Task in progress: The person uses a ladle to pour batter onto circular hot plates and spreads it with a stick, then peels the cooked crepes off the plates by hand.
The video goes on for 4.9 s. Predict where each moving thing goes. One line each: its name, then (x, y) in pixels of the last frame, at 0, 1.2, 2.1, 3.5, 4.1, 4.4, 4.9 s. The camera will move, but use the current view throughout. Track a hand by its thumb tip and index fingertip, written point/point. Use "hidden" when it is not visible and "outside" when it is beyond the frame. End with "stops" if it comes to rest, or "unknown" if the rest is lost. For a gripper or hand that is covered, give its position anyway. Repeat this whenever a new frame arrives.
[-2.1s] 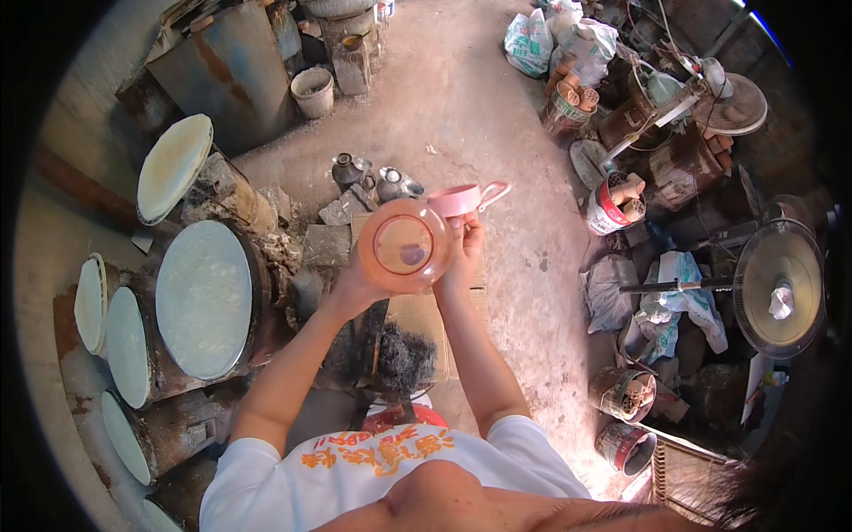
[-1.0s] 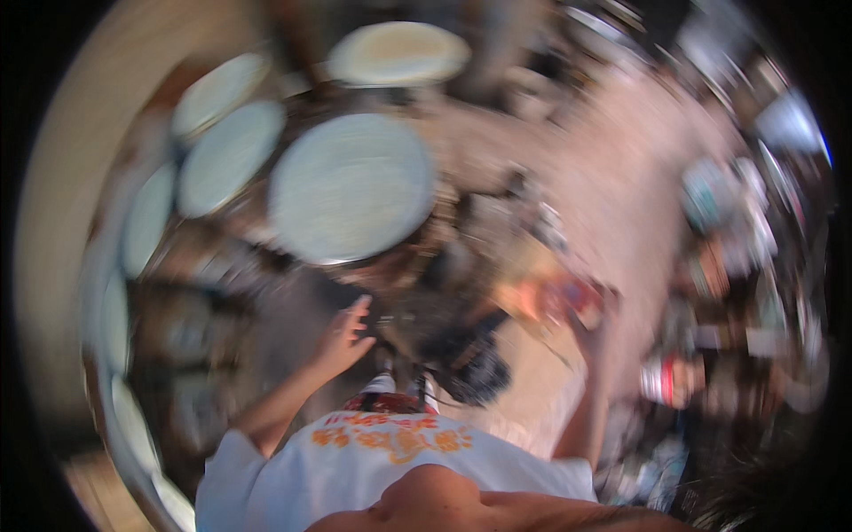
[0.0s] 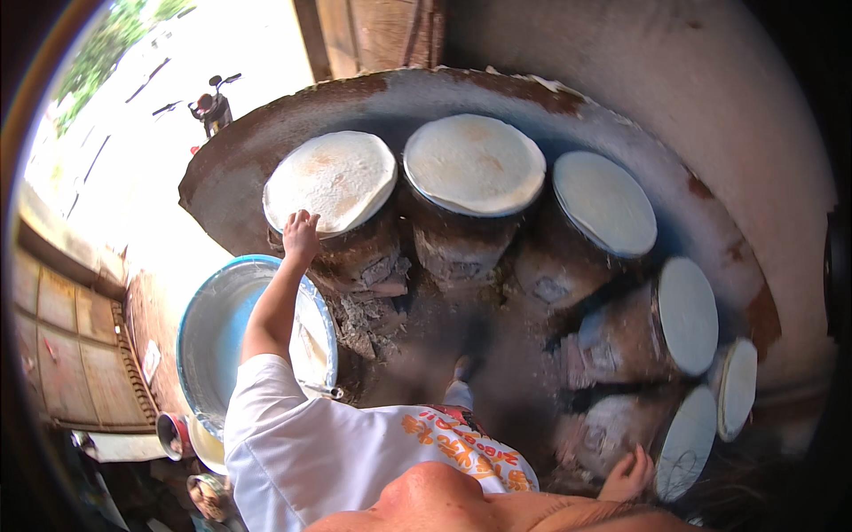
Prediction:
metal ladle: hidden hidden hidden hidden (308, 385) (289, 379) (242, 378)
flat wooden spreading stick: hidden hidden hidden hidden (324, 386) (324, 375) (296, 307)
round thin crepe: (330, 182) (482, 164) (531, 103) (743, 380) stops
left hand: (313, 233)/(315, 214) (470, 222)/(476, 209) (523, 65)/(525, 59) (670, 301)/(677, 287) (312, 394)/(305, 406) (308, 384)/(290, 385) (249, 379)/(240, 372)
right hand: (631, 457)/(641, 450) (536, 191)/(544, 183) (562, 148)/(567, 146) (725, 429)/(722, 432) (468, 343)/(458, 345) (346, 421)/(335, 419) (344, 310)/(330, 306)

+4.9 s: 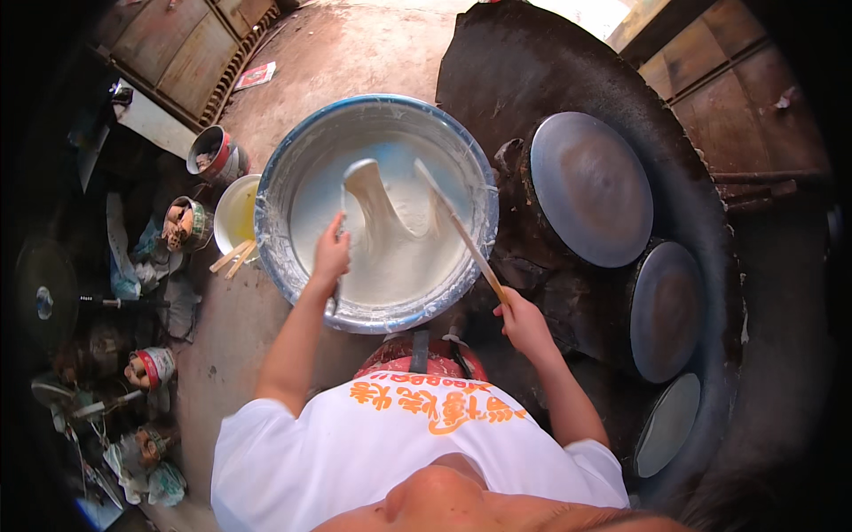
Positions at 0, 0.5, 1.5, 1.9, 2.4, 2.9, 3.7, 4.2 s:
metal ladle: (342, 223) (368, 228) outside (367, 193) (398, 188) (726, 367) (686, 314) (680, 285)
flat wooden spreading stick: (463, 235) (440, 249) (513, 78) (449, 244) (473, 271) (652, 354) (663, 373) (665, 349)
left hand: (349, 235)/(345, 214) (374, 235)/(372, 225) outside (362, 186)/(342, 212) (386, 183)/(354, 211) (731, 360)/(720, 360) (678, 324)/(690, 312) (671, 291)/(685, 284)
right hand: (505, 307)/(498, 287) (481, 300)/(478, 279) (591, 224)/(555, 159) (475, 304)/(463, 278) (495, 344)/(483, 317) (595, 413)/(607, 412) (625, 400)/(638, 399) (638, 370)/(652, 365)

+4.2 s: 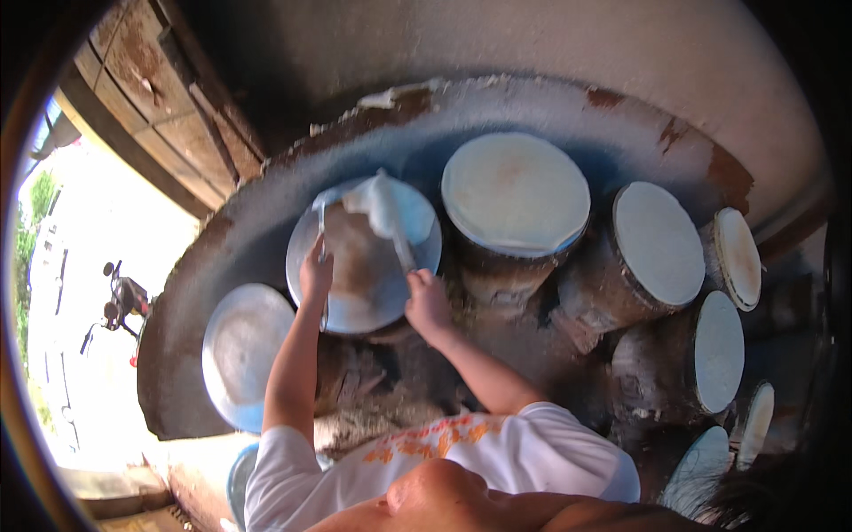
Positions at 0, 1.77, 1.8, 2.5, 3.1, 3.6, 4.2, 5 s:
metal ladle: (322, 242) (323, 336) (325, 337) (347, 349) (308, 329) (266, 387) (296, 368) (347, 257)
flat wooden spreading stick: (401, 239) (359, 251) (360, 248) (381, 248) (424, 263) (376, 335) (418, 268) (430, 264)
left hand: (329, 255)/(321, 233) (358, 355)/(330, 345) (360, 359)/(332, 348) (376, 371)/(349, 355) (334, 356)/(307, 336) (282, 405)/(266, 375) (319, 396)/(295, 365) (348, 272)/(348, 258)
right hand: (415, 295)/(409, 276) (409, 236)/(396, 238) (415, 233)/(401, 234) (444, 224)/(422, 229) (462, 299)/(452, 280) (376, 357)/(382, 345) (453, 307)/(449, 296) (464, 299)/(457, 283)

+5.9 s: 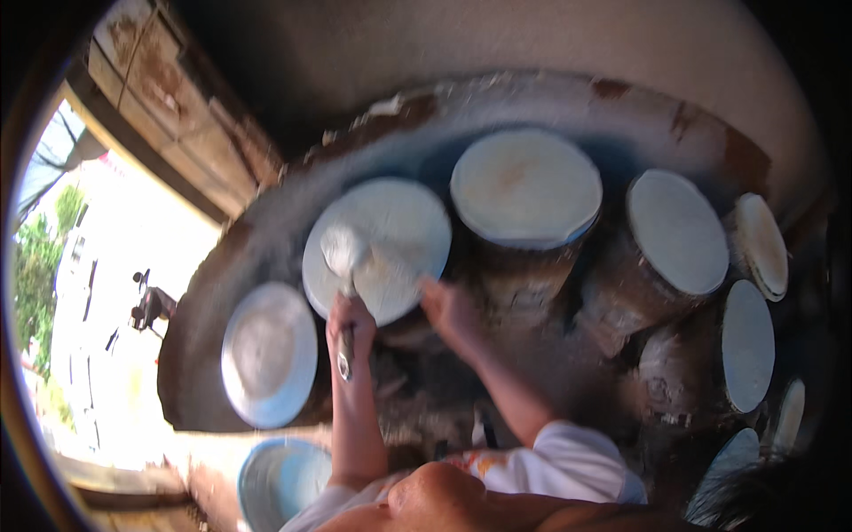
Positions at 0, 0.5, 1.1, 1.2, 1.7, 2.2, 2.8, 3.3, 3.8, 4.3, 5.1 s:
metal ladle: (347, 287) (259, 318) (266, 326) (259, 327) (259, 322) (243, 344) (220, 379) (224, 398) (225, 409) (235, 423) (274, 444)
flat wooden spreading stick: (406, 270) (383, 303) (329, 341) (350, 341) (294, 313) (298, 319) (292, 297) (268, 340) (263, 322) (250, 360) (302, 376)
left hand: (339, 290)/(334, 309) (254, 313)/(252, 330) (264, 325)/(263, 343) (258, 329)/(257, 346) (259, 323)/(260, 313) (244, 344)/(247, 350) (221, 381)/(226, 399) (229, 405)/(238, 415) (235, 415)/(224, 410) (247, 418)/(234, 422) (297, 455)/(270, 446)
right hand: (428, 300)/(426, 284) (428, 336)/(426, 323) (373, 384)/(364, 369) (401, 390)/(392, 373) (322, 336)/(317, 331) (330, 351)/(322, 344) (330, 319)/(322, 315) (307, 333)/(298, 336) (296, 310)/(286, 314) (288, 332)/(277, 336) (357, 363)/(338, 364)

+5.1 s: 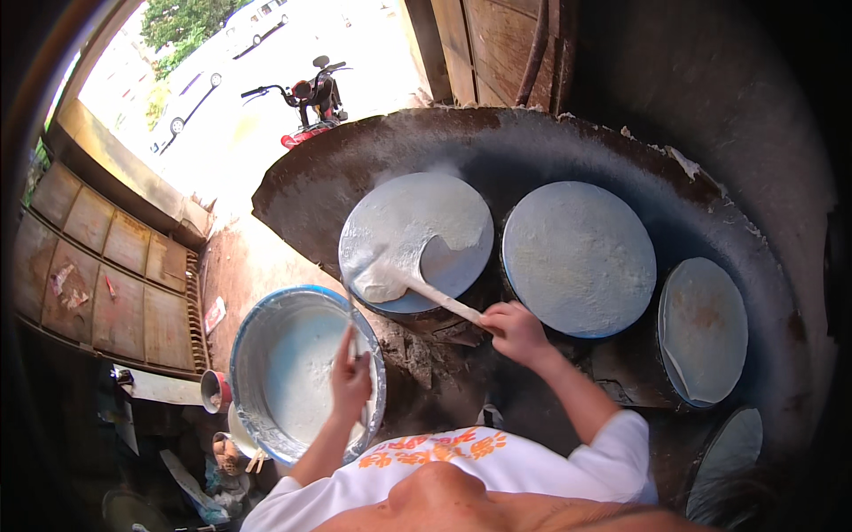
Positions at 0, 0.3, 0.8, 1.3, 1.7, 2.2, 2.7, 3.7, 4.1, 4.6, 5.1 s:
metal ladle: (353, 326) (265, 307) (256, 332) (317, 310) (393, 277) (408, 241) (430, 274) hidden hidden hidden hidden
flat wooden spreading stick: (435, 295) (342, 276) (428, 289) (475, 246) (483, 252) (497, 252) (458, 290) (730, 399) (741, 408) (748, 382) (772, 422)
round thin crepe: (702, 330) (702, 330) (702, 330) (702, 330) (702, 330) (702, 330) (702, 330) (702, 330) (708, 334) (738, 324) (733, 388)
left hand: (365, 353)/(347, 324) (282, 331)/(262, 301) (270, 362)/(259, 328) (329, 345)/(317, 305) (402, 309)/(388, 271) (409, 250)/(413, 232) (436, 271)/(432, 277) (597, 414)/(607, 385) (672, 370)/(679, 368) (738, 309)/(740, 303) (692, 410)/(696, 410)
right hand: (491, 329)/(478, 317) (343, 288)/(346, 286) (418, 296)/(422, 292) (474, 281)/(475, 273) (494, 284)/(493, 274) (513, 293)/(509, 284) (464, 329)/(462, 319) (681, 446)/(683, 444) (705, 441)/(701, 438) (721, 409)/(716, 412) (735, 441)/(733, 447)

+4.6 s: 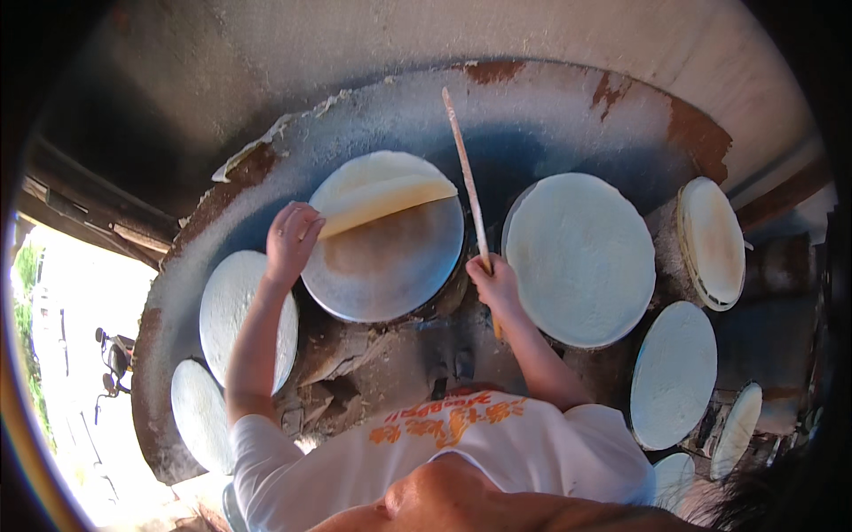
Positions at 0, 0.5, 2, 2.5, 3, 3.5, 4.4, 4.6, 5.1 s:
flat wooden spreading stick: (473, 199) (566, 175) (728, 177) (764, 281) (753, 257) (400, 397) (271, 500) (257, 488) (288, 507)
round thin crepe: (382, 193) (461, 226) (679, 171) (740, 263) (722, 259) (722, 259) hidden hidden hidden
left hand: (321, 221)/(315, 217) (428, 309)/(430, 305) (725, 106)/(716, 114) (800, 276)/(807, 280) (552, 315)/(555, 297) (292, 490)/(279, 490) (292, 512)/(286, 508) (286, 504)/(277, 499) (269, 503)/(270, 506)
right hand: (469, 260)/(473, 264) (538, 249)/(551, 251) (693, 237)/(699, 243) (732, 296)/(733, 302) (734, 294)/(733, 290) (468, 444)/(479, 442) (281, 493)/(276, 490) (275, 486)/(267, 481) (294, 510)/(289, 500)

